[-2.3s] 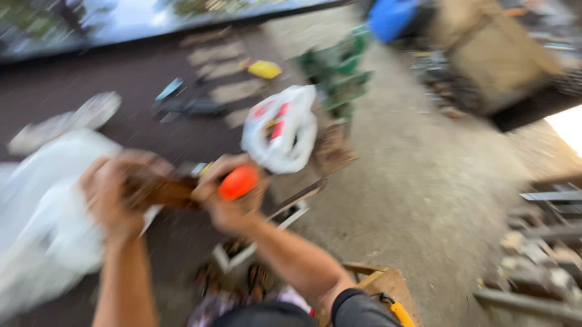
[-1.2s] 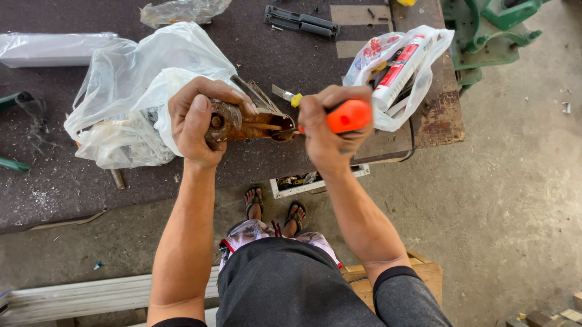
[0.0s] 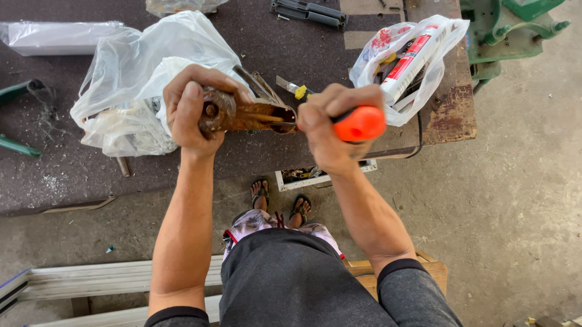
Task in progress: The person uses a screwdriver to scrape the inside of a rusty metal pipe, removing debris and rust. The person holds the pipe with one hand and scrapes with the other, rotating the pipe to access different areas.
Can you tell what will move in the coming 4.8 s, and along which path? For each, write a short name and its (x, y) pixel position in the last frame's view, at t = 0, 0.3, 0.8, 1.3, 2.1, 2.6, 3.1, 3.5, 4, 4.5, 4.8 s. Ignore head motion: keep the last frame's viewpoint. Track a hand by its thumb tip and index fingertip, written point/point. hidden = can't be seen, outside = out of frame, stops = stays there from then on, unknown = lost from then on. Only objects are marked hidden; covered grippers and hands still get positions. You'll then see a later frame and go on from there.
rusty metal pipe-shaped caulking gun: (247, 116) (245, 116) (243, 117) (245, 116) (244, 114) (245, 116) (252, 106) (255, 104) (256, 101) (249, 106) (246, 108)
orange and black screwdriver: (335, 124) (330, 121) (329, 119) (322, 120) (320, 124) (327, 123) (334, 130) (331, 125) (340, 130) (331, 129) (322, 116)
left hand: (191, 89)/(224, 90) (189, 87)/(224, 89) (184, 90)/(219, 92) (181, 91)/(216, 92) (179, 92)/(217, 90) (180, 91)/(217, 88) (197, 66)/(233, 72) (197, 65)/(235, 71) (202, 64)/(235, 64) (189, 71)/(227, 74) (190, 76)/(226, 79)
right hand: (301, 107)/(328, 104) (305, 108)/(330, 104) (306, 108)/(331, 104) (300, 112)/(323, 111) (297, 118)/(321, 113) (303, 115)/(330, 111) (312, 117)/(335, 116) (315, 115)/(340, 113) (314, 115)/(336, 114) (305, 116)/(332, 113) (293, 109)/(319, 103)

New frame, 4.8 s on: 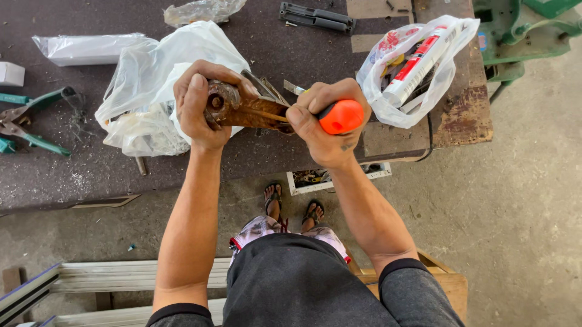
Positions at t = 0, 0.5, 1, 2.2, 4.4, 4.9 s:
rusty metal pipe-shaped caulking gun: (250, 110) (247, 116) (247, 120) (244, 124) hidden (266, 102)
orange and black screwdriver: (324, 116) (303, 101) (308, 97) (315, 105) (371, 173) (370, 150)
left hand: (196, 79)/(231, 82) (196, 91)/(228, 91) (195, 96)/(226, 97) (193, 103)/(223, 101) unknown
right hand: (295, 110)/(320, 104) (278, 91)/(297, 90) (280, 87)/(302, 86) (292, 92)/(314, 88) (400, 191)/(404, 179) (393, 176)/(418, 154)

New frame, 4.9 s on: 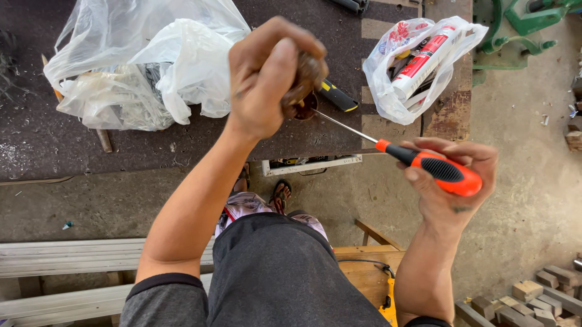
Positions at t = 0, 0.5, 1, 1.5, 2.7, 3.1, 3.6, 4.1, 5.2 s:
rusty metal pipe-shaped caulking gun: (303, 86) (258, 123) (255, 122) (294, 124) (309, 163) (318, 166) (326, 173) (338, 149) (353, 55)
orange and black screwdriver: (389, 148) (365, 163) (355, 177) (314, 213) (311, 222) (298, 225) (303, 231) (300, 215) (321, 109)
left hand: (285, 50)/(314, 60) (208, 150)/(238, 143) (208, 136)/(246, 130) (252, 157)/(285, 138) (266, 251)/(282, 216) (279, 252)/(297, 219) (291, 267)/(302, 229) (288, 198)/(303, 160) (355, 3)/(340, 27)
right hand: (413, 177)/(437, 157) (399, 185)/(395, 167) (375, 203)/(377, 187) (321, 254)/(324, 226) (318, 259)/(319, 229) (291, 273)/(307, 230) (301, 289)/(307, 240) (312, 257)/(316, 223) (301, 110)/(302, 105)

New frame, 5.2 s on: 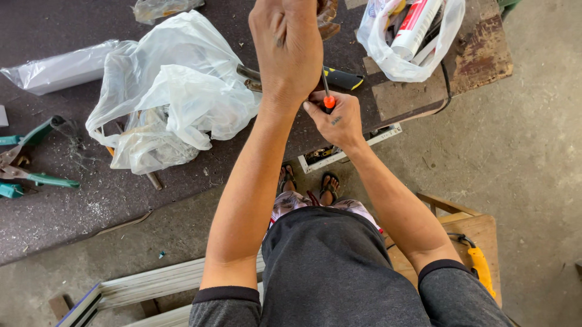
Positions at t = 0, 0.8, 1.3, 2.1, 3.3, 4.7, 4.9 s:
rusty metal pipe-shaped caulking gun: (320, 36) (329, 41) (298, 100) (309, 104) (294, 111) (341, 113) (327, 135)
orange and black screwdriver: (327, 95) (438, 108) (392, 78) (398, 86) (384, 121) (386, 143) (382, 171)
left hand: outside/(301, 14) outside/(313, 14) (400, 3)/(383, 25) (420, 22)/(404, 13) (392, 32)/(379, 19) (332, 107)/(346, 89) (320, 183)/(337, 170)
right hand: (308, 103)/(308, 97) (398, 99)/(397, 103) (325, 116)/(334, 110) (330, 118)/(339, 109) (348, 115)/(349, 115) (370, 155)/(384, 132) (378, 197)/(384, 160)

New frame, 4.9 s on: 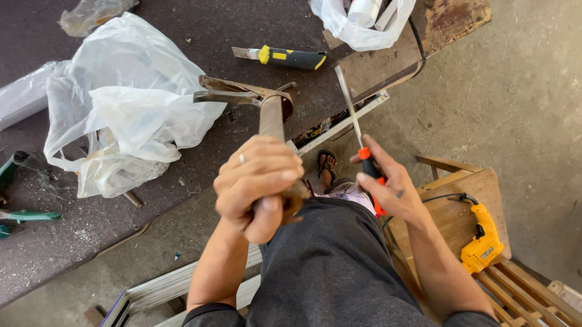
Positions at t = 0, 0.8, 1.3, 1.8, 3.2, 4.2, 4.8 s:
rusty metal pipe-shaped caulking gun: (272, 136) (258, 107) (286, 113) (281, 111) (281, 107) (266, 104) (262, 108)
orange and black screwdriver: (363, 149) (327, 134) (317, 145) (300, 153) (306, 142) (296, 147) (298, 136)
left hand: (272, 191)/(290, 172) (217, 91)/(246, 80) (261, 109)/(285, 98) (249, 111)/(266, 94) (239, 106)/(256, 82) (218, 107)/(230, 79) (211, 107)/(225, 79)
right hand: (362, 178)/(363, 138) (349, 156)/(327, 131) (338, 172)/(320, 142) (308, 174)/(299, 142) (319, 170)/(308, 138) (307, 180)/(298, 139) (313, 166)/(300, 130)

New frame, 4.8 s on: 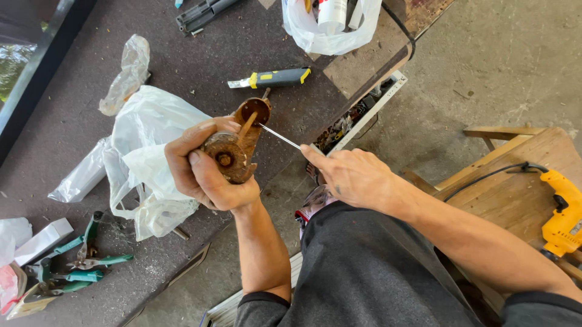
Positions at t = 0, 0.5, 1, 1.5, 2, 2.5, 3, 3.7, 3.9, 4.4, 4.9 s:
rusty metal pipe-shaped caulking gun: (237, 142) (228, 139) (222, 143) (225, 140) (235, 133) (234, 123) (232, 113) (206, 121) (226, 126) (257, 126) (252, 112)
orange and black screwdriver: (302, 149) (290, 146) (296, 148) (292, 139) (310, 142) (303, 141) (297, 133) (292, 146) (321, 157) (339, 161) (335, 161)
left hand: (191, 154)/(200, 128) (182, 153)/(194, 127) (174, 155)/(186, 132) (188, 151)/(203, 130) (215, 145)/(237, 131) (210, 147)/(234, 135) (211, 114)/(236, 110) (145, 132)/(165, 97) (171, 123)/(218, 100) (236, 119)/(281, 101) (222, 102)/(268, 85)
right hand: (323, 174)/(303, 142) (314, 169)/(295, 139) (310, 167)/(294, 143) (311, 160)/(294, 135) (327, 158)/(310, 137) (317, 159)/(302, 134) (312, 153)/(298, 125) (305, 167)/(292, 136) (339, 175)/(318, 149) (355, 179)/(332, 154) (353, 180)/(333, 153)

